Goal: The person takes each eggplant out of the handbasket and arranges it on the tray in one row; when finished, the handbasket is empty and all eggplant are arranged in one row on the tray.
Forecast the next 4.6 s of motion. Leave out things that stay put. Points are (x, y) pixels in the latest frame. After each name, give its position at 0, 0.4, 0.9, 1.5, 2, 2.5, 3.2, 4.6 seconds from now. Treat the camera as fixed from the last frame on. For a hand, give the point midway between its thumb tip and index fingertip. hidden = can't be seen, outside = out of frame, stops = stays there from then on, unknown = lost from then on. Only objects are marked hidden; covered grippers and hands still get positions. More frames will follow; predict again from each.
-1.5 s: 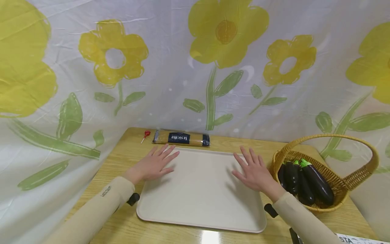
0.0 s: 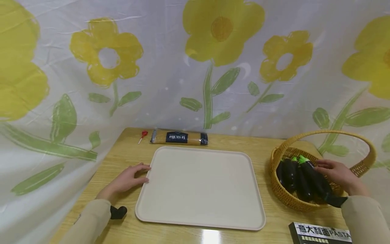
dark purple eggplant: (314, 178) (314, 177) (313, 178) (307, 174) (296, 179) (291, 189) (241, 186) (180, 177)
right hand: (307, 163) (302, 170) (300, 171) (295, 161) (284, 169) (279, 177) (231, 175) (173, 170)

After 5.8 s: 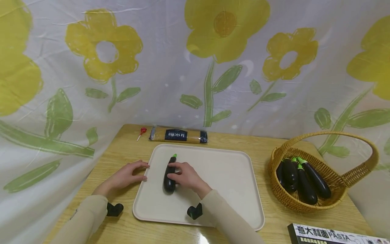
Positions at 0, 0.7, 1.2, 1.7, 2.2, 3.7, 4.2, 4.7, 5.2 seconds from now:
right hand: (164, 170) (165, 170) (189, 168) (244, 167) (285, 161) (280, 161) (279, 163) (281, 161) (284, 159)

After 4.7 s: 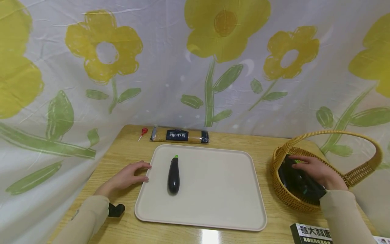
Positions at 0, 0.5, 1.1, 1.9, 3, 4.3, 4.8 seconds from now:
dark purple eggplant: (292, 172) (295, 169) (296, 178) (280, 193) (205, 177) (184, 175) (183, 175)
right hand: (283, 161) (286, 158) (288, 167) (270, 181) (196, 171) (178, 172) (177, 173)

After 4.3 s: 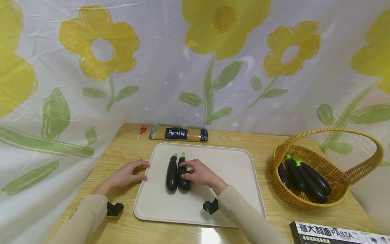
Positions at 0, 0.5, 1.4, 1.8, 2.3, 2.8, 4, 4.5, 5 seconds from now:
dark purple eggplant: (317, 178) (317, 178) (317, 178) (317, 178) (317, 178) (317, 178) (316, 178) (313, 173) (310, 168)
right hand: (177, 170) (176, 171) (183, 172) (204, 171) (260, 163) (299, 155) (306, 167) unknown

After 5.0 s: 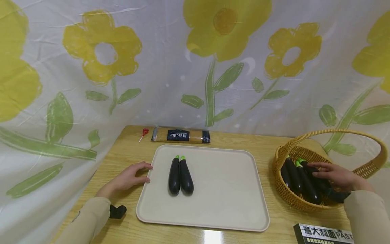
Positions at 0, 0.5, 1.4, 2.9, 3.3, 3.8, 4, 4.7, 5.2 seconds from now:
dark purple eggplant: (313, 169) (310, 164) (304, 179) (236, 186) (223, 178) (208, 178) (201, 175) (197, 174) (196, 174)

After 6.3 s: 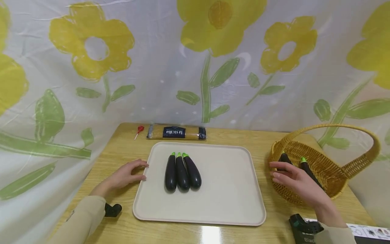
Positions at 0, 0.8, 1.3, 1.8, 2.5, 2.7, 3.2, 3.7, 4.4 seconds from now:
dark purple eggplant: (285, 159) (285, 159) (285, 159) (291, 170) (292, 169) (292, 170) (293, 169) (298, 166) (307, 188)
right hand: (266, 169) (288, 150) (283, 156) (280, 160) (279, 160) (280, 161) (280, 160) (284, 159) (291, 176)

